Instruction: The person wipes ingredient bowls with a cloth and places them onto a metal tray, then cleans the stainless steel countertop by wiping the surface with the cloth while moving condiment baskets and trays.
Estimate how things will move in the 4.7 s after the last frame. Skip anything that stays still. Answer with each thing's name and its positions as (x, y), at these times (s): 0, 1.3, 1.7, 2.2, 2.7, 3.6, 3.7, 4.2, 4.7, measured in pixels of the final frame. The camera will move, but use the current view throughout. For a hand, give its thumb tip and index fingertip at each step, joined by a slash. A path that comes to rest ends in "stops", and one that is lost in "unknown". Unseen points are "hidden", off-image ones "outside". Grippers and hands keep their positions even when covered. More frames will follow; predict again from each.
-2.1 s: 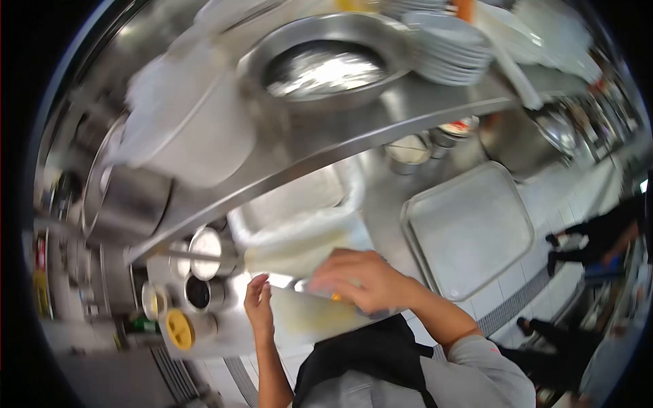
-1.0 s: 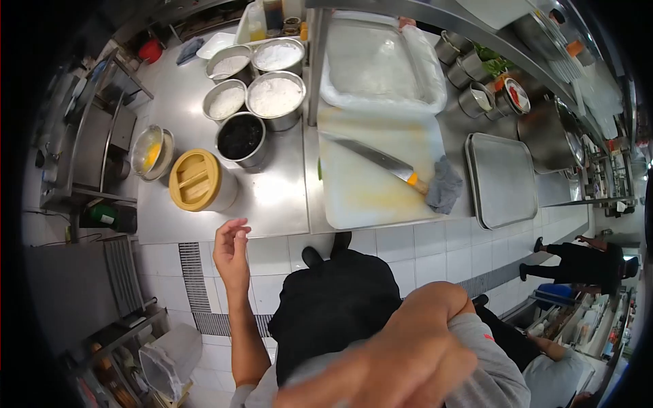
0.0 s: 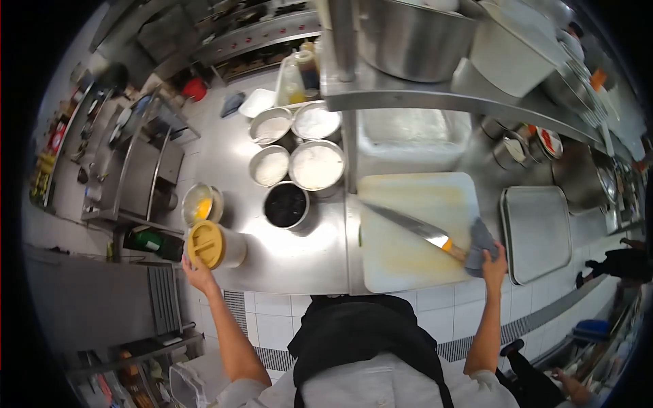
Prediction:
gray wiping cloth: (480, 247) (406, 249) (400, 249) (336, 255) (299, 247) (324, 263) (312, 282) (324, 254) (326, 249)
steel pot of black ingredient: (288, 207) (280, 252) (280, 250) (288, 242) (299, 292) (301, 253) (304, 252) (301, 244) (303, 246)
left hand: (194, 258)/(184, 254) (263, 251)/(257, 251) (264, 251)/(258, 251) (269, 241)/(264, 237) (284, 276)/(284, 263) (284, 255)/(281, 250) (285, 261)/(280, 256) (289, 234)/(282, 237) (292, 225)/(285, 228)
right hand: (486, 252)/(496, 242) (417, 252)/(434, 242) (414, 252)/(436, 238) (340, 254)/(350, 241) (310, 250)/(303, 242) (320, 251)/(333, 246) (321, 264)/(340, 262) (325, 239)/(342, 240) (322, 236)/(342, 233)

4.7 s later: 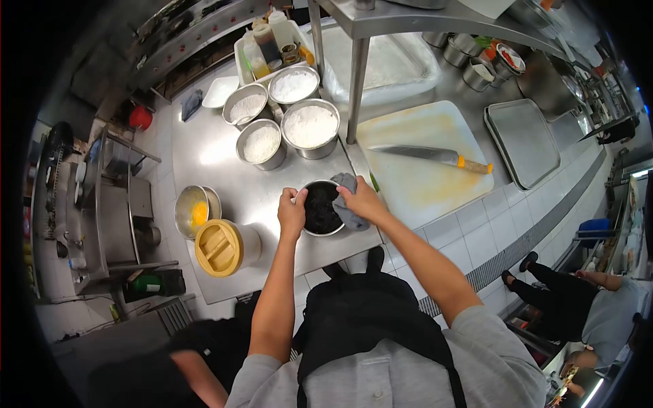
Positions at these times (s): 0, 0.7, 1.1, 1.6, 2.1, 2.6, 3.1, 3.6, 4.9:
gray wiping cloth: (348, 202) (363, 205) (405, 199) (440, 200) (466, 202) (425, 200) (356, 210) (335, 247) (347, 236)
steel pot of black ingredient: (322, 208) (317, 183) (364, 228) (404, 102) (362, 82) (357, 73) stops
small steel pot of white powder: (261, 145) (261, 145) (261, 145) (261, 145) (261, 145) (261, 145) (296, 209) (307, 228) (323, 234)
left hand: (304, 190)/(296, 197) (298, 199)/(298, 196) (348, 210)/(344, 202) (388, 99)/(381, 102) (354, 75)/(354, 81) (252, 163)/(252, 174) (270, 213)/(266, 216) (284, 228)/(279, 231) (312, 215)/(298, 221)
right hand: (340, 189)/(357, 181) (358, 233)/(367, 213) (399, 184)/(383, 185) (449, 186)/(429, 182) (476, 184)/(454, 190) (433, 180)/(413, 192) (347, 198)/(354, 193) (328, 233)/(345, 224) (341, 229)/(355, 219)

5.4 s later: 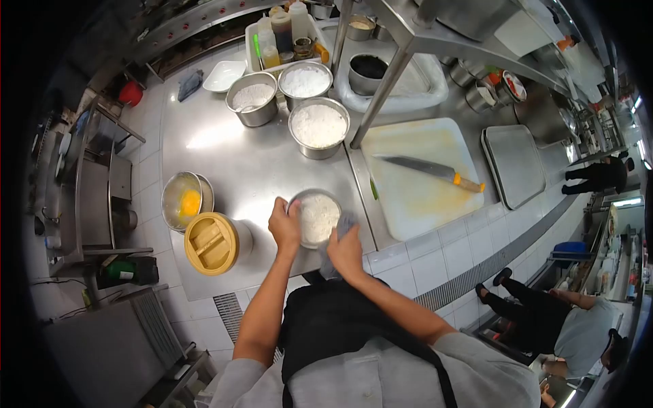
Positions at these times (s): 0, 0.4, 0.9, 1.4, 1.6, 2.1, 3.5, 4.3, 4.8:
gray wiping cloth: (339, 243) (338, 180) (396, 218) (443, 176) (415, 163) (432, 199) (463, 185) (442, 200) (442, 195)
small steel pot of white powder: (315, 218) (320, 208) (316, 169) (379, 197) (372, 197) (411, 161) (419, 77) stops
left hand: (298, 203)/(289, 211) (309, 188)/(303, 184) (293, 172)/(290, 177) (387, 162)/(380, 156) (373, 175)/(368, 159) (408, 151)/(401, 149) (446, 84)/(426, 81) (429, 220)/(438, 205) (432, 221)/(444, 206)
right hand: (333, 227)/(355, 219) (333, 194)/(348, 178) (393, 231)/(397, 215) (452, 163)/(446, 150) (419, 151)/(399, 150) (444, 190)/(429, 179) (458, 195)/(461, 184) (517, 206)/(518, 210) (512, 206)/(510, 212)

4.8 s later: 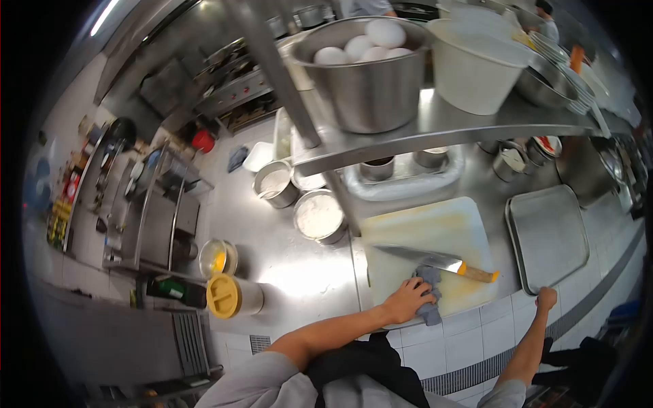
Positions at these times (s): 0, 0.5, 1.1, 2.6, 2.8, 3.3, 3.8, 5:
gray wiping cloth: (430, 289) (337, 303) (272, 300) (312, 298) (310, 297) (310, 297) (310, 297) (326, 317)
chef's knife with orange handle: (440, 261) (440, 261) (440, 261) (440, 261) (440, 261) (487, 261) (489, 244) (493, 247)
large steel pot of flour: (320, 216) (320, 216) (320, 216) (320, 216) (320, 216) (320, 216) (320, 216) (292, 253)
rectangular metal tray: (549, 238) (552, 234) (499, 259) (431, 263) (431, 263) (425, 262) (426, 254) (424, 255)
left hand: (418, 314)/(432, 300) (330, 319)/(338, 306) (273, 319)/(270, 304) (316, 315)/(314, 301) (331, 303)/(324, 288) (355, 293)/(353, 286) (363, 290)/(359, 280) (277, 258)/(276, 261)
right hand: (544, 288)/(541, 295) (558, 280)/(556, 277) (509, 338)/(515, 331) (487, 308)/(485, 303) (495, 294)/(500, 287) (492, 269)/(495, 257) (502, 253)/(504, 240) (318, 310)/(331, 302)

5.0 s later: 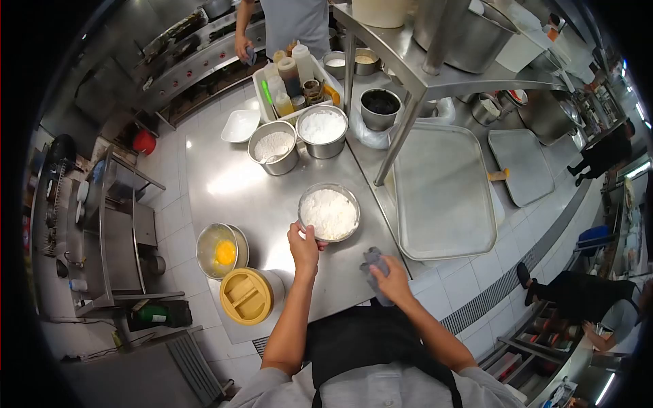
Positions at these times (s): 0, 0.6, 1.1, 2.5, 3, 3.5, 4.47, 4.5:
gray wiping cloth: (377, 274) (382, 286) (384, 268) (368, 239) (371, 253) (363, 273) (379, 247) (377, 250)
large steel pot of flour: (329, 213) (333, 220) (333, 249) (333, 238) (338, 240) (346, 242) (353, 233) (353, 233)
left hand: (308, 225)/(307, 229) (311, 234)/(310, 232) (310, 261)/(309, 265) (311, 244)/(311, 249) (317, 257)/(320, 264) (336, 267)/(335, 274) (362, 267)/(366, 269) (362, 265)/(368, 267)
right hand: (373, 267)/(380, 256) (386, 269)/(387, 267) (385, 259)/(387, 248) (356, 226)/(362, 224) (362, 237)/(372, 234) (362, 256)/(375, 254) (380, 233)/(393, 231) (380, 235)/(393, 232)

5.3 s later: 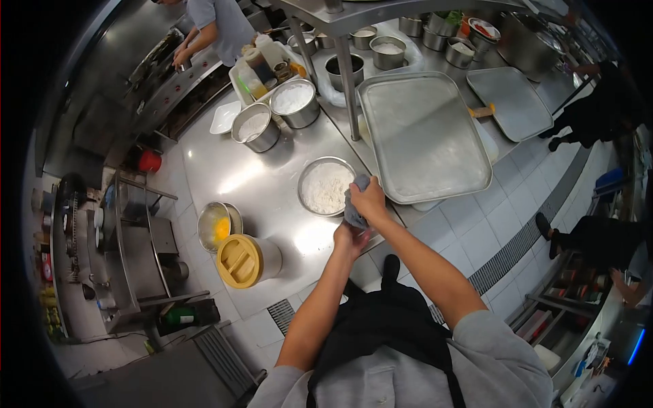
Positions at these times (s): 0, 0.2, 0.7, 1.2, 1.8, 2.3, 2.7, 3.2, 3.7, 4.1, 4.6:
gray wiping cloth: (356, 201) (355, 200) (357, 189) (357, 237) (368, 229) (347, 254) (376, 218) (390, 216) (373, 192) (373, 265) (430, 187)
large steel pot of flour: (328, 186) (329, 187) (325, 189) (329, 187) (329, 187) (329, 187) (329, 187) (323, 194) (367, 247) (373, 207) (386, 220)
left hand: (349, 215)/(359, 219) (355, 203)/(365, 202) (300, 201)/(305, 207) (322, 219)/(331, 225) (309, 223)/(313, 225) (303, 225)/(303, 229) (312, 206)/(308, 208) (304, 212)/(300, 211) (328, 245)/(326, 229) (345, 228)/(340, 216) (347, 224)/(344, 209)
right hand: (350, 187)/(366, 181) (352, 191)/(367, 183) (347, 175)/(358, 167) (348, 225)/(358, 219) (363, 240)/(375, 214) (348, 258)/(348, 236) (368, 241)/(367, 218) (388, 222)/(395, 207) (371, 190)/(354, 191) (386, 226)/(359, 224) (440, 184)/(422, 174)

